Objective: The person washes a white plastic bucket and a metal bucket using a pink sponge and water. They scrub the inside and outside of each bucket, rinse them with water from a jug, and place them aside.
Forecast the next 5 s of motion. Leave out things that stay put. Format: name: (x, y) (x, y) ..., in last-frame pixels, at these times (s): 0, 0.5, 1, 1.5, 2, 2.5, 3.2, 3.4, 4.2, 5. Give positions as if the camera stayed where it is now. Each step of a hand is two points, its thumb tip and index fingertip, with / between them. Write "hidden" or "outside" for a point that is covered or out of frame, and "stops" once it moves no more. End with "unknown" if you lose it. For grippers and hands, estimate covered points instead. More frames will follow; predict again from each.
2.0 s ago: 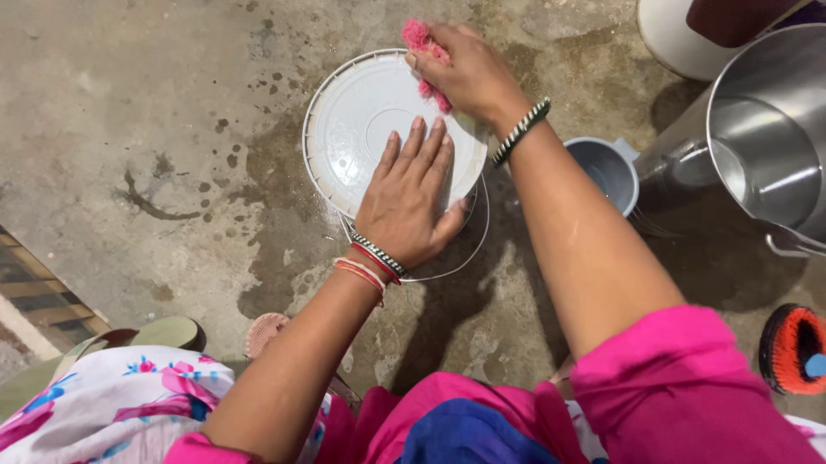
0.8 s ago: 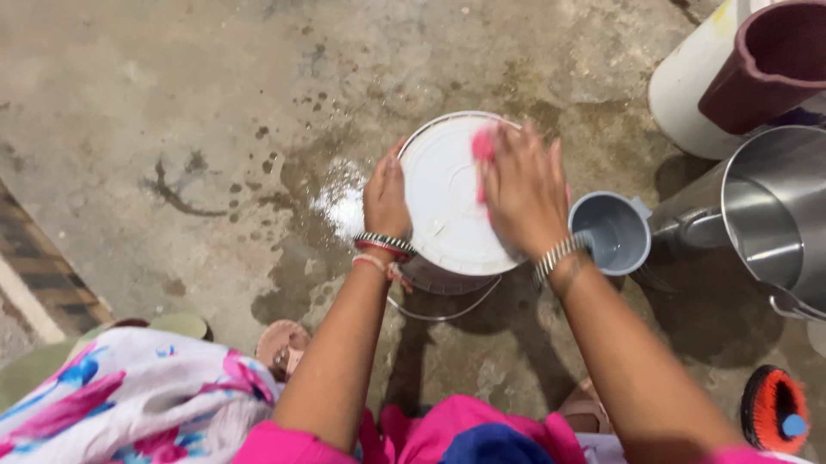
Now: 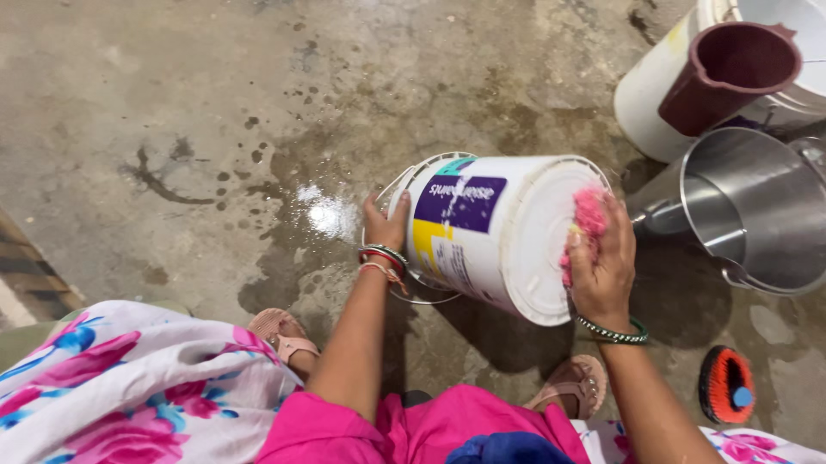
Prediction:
white plastic paint bucket: (497, 235) (452, 210) (456, 200) (453, 196) (458, 193) (466, 188) (492, 198) (482, 199) (515, 208) (518, 237)
pink and yellow sponge: (585, 229) (585, 233) (420, 182) (446, 183) (462, 180) (611, 204) (421, 266) (497, 180) hidden (447, 226)
left hand: (406, 199)/(372, 197) (407, 171)/(353, 152) (385, 157)/(365, 151) (387, 151)/(368, 150) (384, 156)/(365, 155) (474, 189)/(448, 186) (441, 166)/(454, 126) (416, 165)/(461, 117) (439, 173)/(486, 128) (463, 188)/(475, 154)
right hand: (575, 236)/(604, 199) (618, 217)/(613, 203) (418, 196)/(430, 165) (440, 196)/(449, 170) (457, 189)/(473, 159) (655, 190)/(628, 167) (439, 205)/(416, 195) (493, 240)/(488, 230) (422, 261)/(416, 245) (475, 243)/(467, 238)

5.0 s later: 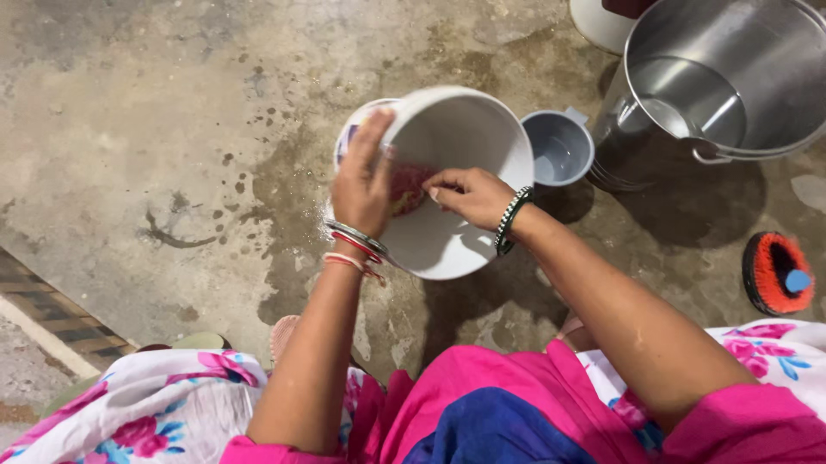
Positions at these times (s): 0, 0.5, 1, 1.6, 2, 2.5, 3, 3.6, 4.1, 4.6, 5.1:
white plastic paint bucket: (436, 180) (439, 158) (388, 121) (377, 105) (377, 105) (377, 105) (377, 105) (377, 105) (315, 144) (387, 151) (414, 153)
pink and yellow sponge: (408, 189) (403, 160) (399, 129) (255, 243) (257, 254) stops
grey plastic jug: (555, 148) (555, 148) (555, 148) (555, 148) (555, 148) (555, 148) (555, 148) (535, 159) (535, 190) (593, 103) (517, 55)
left hand: (388, 150)/(385, 113) (407, 154)/(411, 116) (324, 121)/(311, 98) (312, 180)/(316, 169) (353, 109)/(337, 86) (507, 149)/(508, 142) (490, 138)/(502, 135) (489, 127)/(496, 76) (390, 140)/(366, 125) (389, 107)/(375, 98) (437, 91)/(420, 89)
right hand: (432, 198)/(428, 195) (403, 185)/(398, 156) (389, 132)/(405, 96) (257, 218)/(260, 199) (411, 59)/(400, 78) (539, 151)/(537, 156) (537, 93)/(535, 114) (556, 134)/(547, 117) (566, 181)/(570, 150) (648, 72)/(648, 50) (609, 23)/outside

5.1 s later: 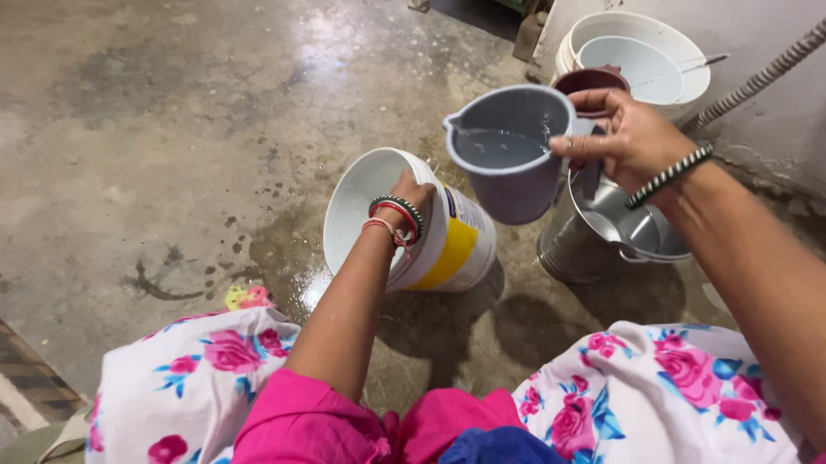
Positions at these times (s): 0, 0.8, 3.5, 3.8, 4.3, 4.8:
white plastic paint bucket: (410, 224) (440, 226) (435, 217) (433, 225) (448, 230) (445, 235)
left hand: (432, 183)/(416, 181) (439, 188)/(433, 190) (436, 171)/(427, 181) (433, 181)/(426, 190) (446, 188)/(434, 198) (448, 193)/(437, 201)
right hand: (559, 146)/(565, 105) (568, 127)/(568, 92) unknown

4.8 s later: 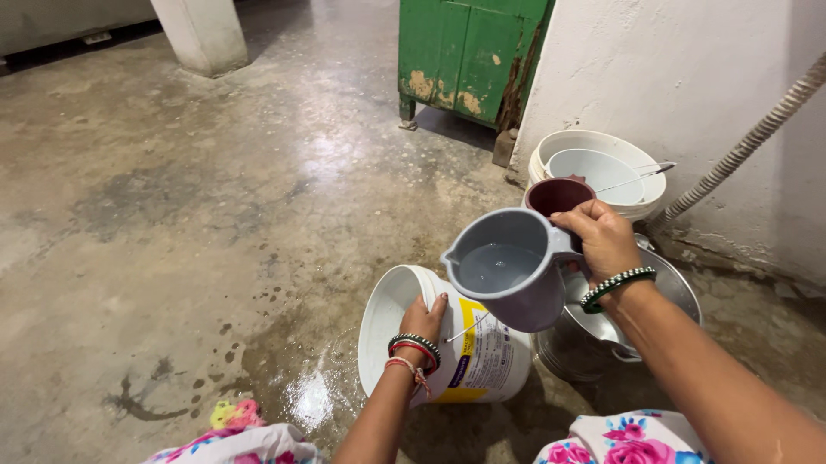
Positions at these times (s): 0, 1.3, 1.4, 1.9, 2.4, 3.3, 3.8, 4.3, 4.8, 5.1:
white plastic paint bucket: (444, 339) (443, 318) (443, 315) (452, 329) (441, 323) (443, 317) (438, 322) (449, 334) (454, 336) (432, 302)
grey plastic jug: (508, 267) (499, 268) (500, 266) (499, 266) (500, 262) stops
left hand: (444, 296)/(434, 303) (442, 291)/(430, 272) (447, 291)/(437, 273) (437, 281)/(433, 288) (443, 286)/(435, 302) (439, 286)/(428, 279) (433, 284)/(423, 272) (440, 287)/(437, 283) (437, 286)/(431, 292) (440, 286)/(427, 273)
right hand: (557, 213)/(567, 219) (537, 217)/(555, 216) (535, 220)/(557, 214) (530, 215)/(556, 212) (529, 210)/(552, 210) (530, 206)/(550, 206) (524, 212)/(549, 202) stops

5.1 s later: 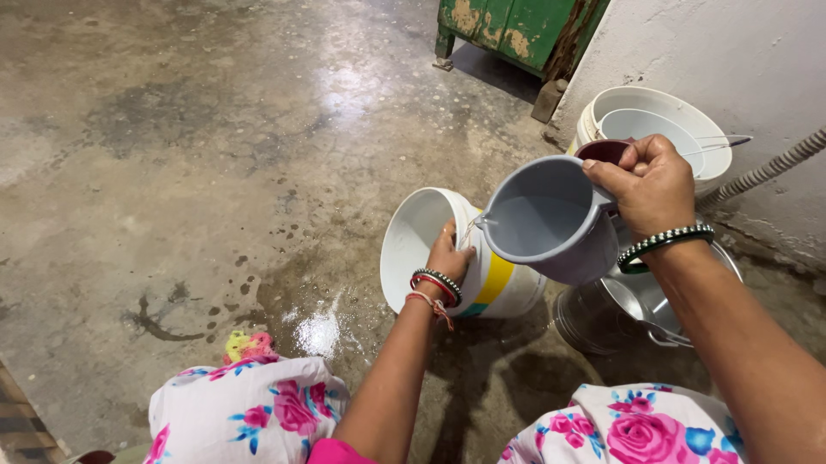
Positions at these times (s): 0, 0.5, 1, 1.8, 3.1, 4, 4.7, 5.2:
white plastic paint bucket: (462, 255) (477, 273) (478, 278) (477, 268) (473, 276) (489, 279) (456, 257) (458, 269)
grey plastic jug: (551, 219) (551, 216) (562, 215) (562, 213) (556, 214) (575, 201) (603, 182) (580, 211)
left hand: (474, 240)/(460, 225) (482, 243)/(468, 233) (470, 243)/(470, 237) (468, 239)/(460, 242) (479, 254)/(469, 242) (433, 244)/(420, 247) (381, 264)/(362, 267) (395, 314)/(397, 312)
right hand: (590, 165)/(623, 163) (591, 160)/(622, 159) (598, 160)/(628, 158) (598, 157)/(631, 155) (588, 161)/(622, 159) (633, 152)/(664, 149) (680, 143)/(710, 150) (638, 160)/(672, 161)

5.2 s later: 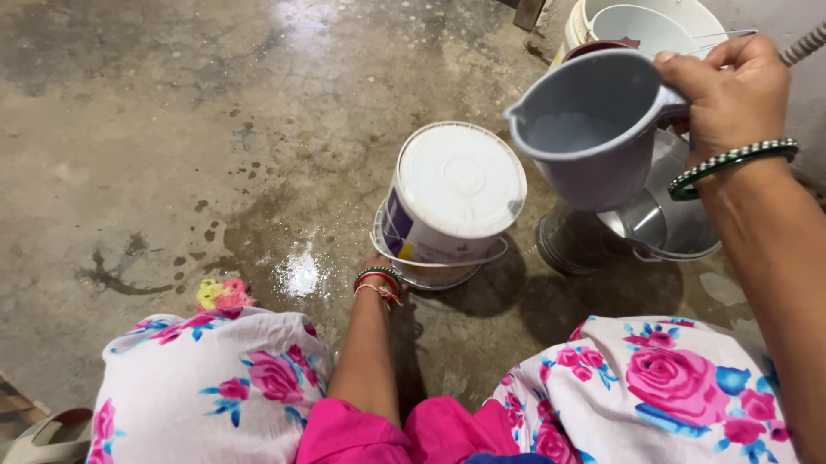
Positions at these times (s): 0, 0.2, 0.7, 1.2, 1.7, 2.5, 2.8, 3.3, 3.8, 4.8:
grey plastic jug: (591, 126) (588, 143) (576, 145) (575, 150) (571, 147) (571, 149) (571, 147) (576, 147) (584, 146) (571, 148)
left hand: (386, 253)/(387, 251) (383, 234)/(380, 230) (493, 181)/(480, 154) (488, 176)/(472, 141) (515, 196)/(507, 164) (498, 196)/(492, 164) (498, 206)/(499, 183) (503, 204)/(504, 179) (516, 205)/(503, 179) (392, 247)/(379, 262)
right hand: (666, 57)/(709, 55) (643, 75)/(687, 64) (609, 82)/(652, 68) (601, 88)/(644, 77) (600, 86)/(642, 76) (596, 91)/(638, 76) (596, 89)/(638, 76) (605, 83)/(648, 76) (618, 82)/(656, 80) (618, 85)/(652, 82)

